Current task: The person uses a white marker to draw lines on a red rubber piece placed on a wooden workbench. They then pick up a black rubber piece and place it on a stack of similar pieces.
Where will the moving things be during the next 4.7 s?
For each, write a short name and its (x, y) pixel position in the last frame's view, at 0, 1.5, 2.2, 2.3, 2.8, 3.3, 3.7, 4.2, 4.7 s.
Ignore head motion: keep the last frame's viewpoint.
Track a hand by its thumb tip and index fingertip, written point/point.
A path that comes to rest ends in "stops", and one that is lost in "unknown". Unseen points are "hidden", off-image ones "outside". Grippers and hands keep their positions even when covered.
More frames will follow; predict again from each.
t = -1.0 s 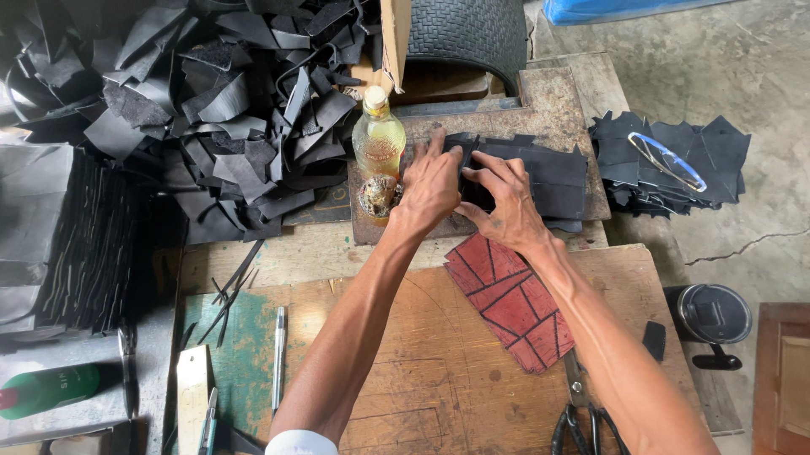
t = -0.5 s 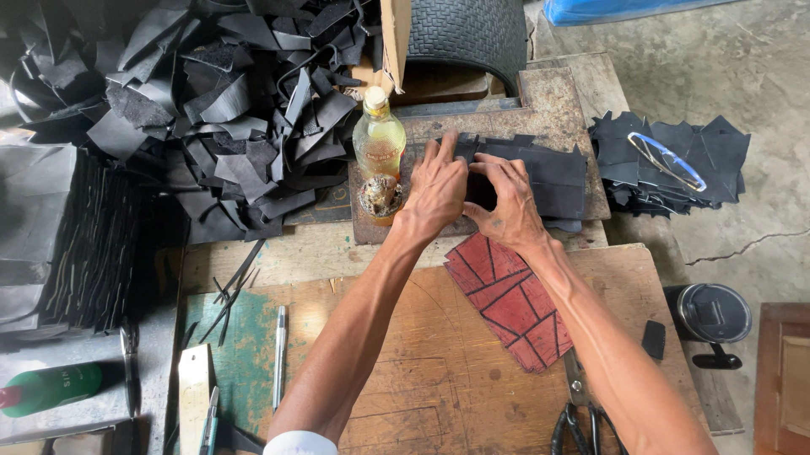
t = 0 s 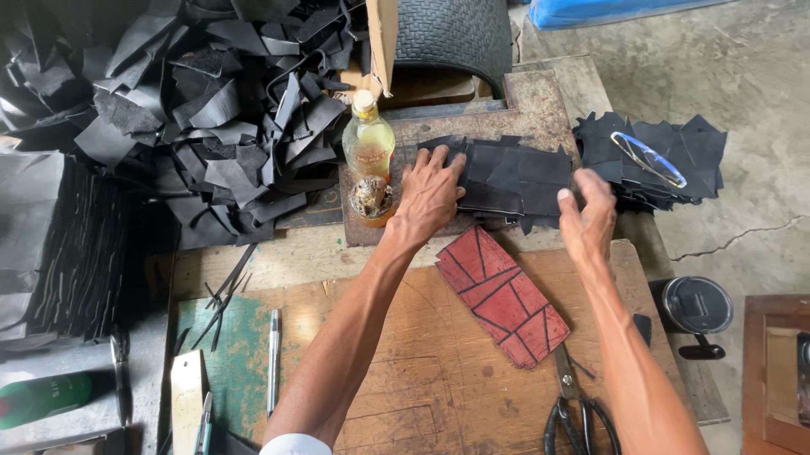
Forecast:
left hand: (461, 190)/(459, 163) (446, 190)/(464, 160) (447, 189)/(469, 164) (448, 190)/(468, 163) (443, 187)/(462, 154) (441, 189)/(463, 168) (448, 194)/(458, 159) (443, 195)/(458, 155) (444, 194)/(445, 148)
right hand: (564, 192)/(577, 169) (562, 194)/(571, 175) (580, 195)/(574, 188) (579, 197)/(572, 190) (546, 247)/(565, 182) (573, 203)/(574, 183) (572, 202)/(574, 184) (470, 196)/(470, 173) (468, 199)/(470, 172)

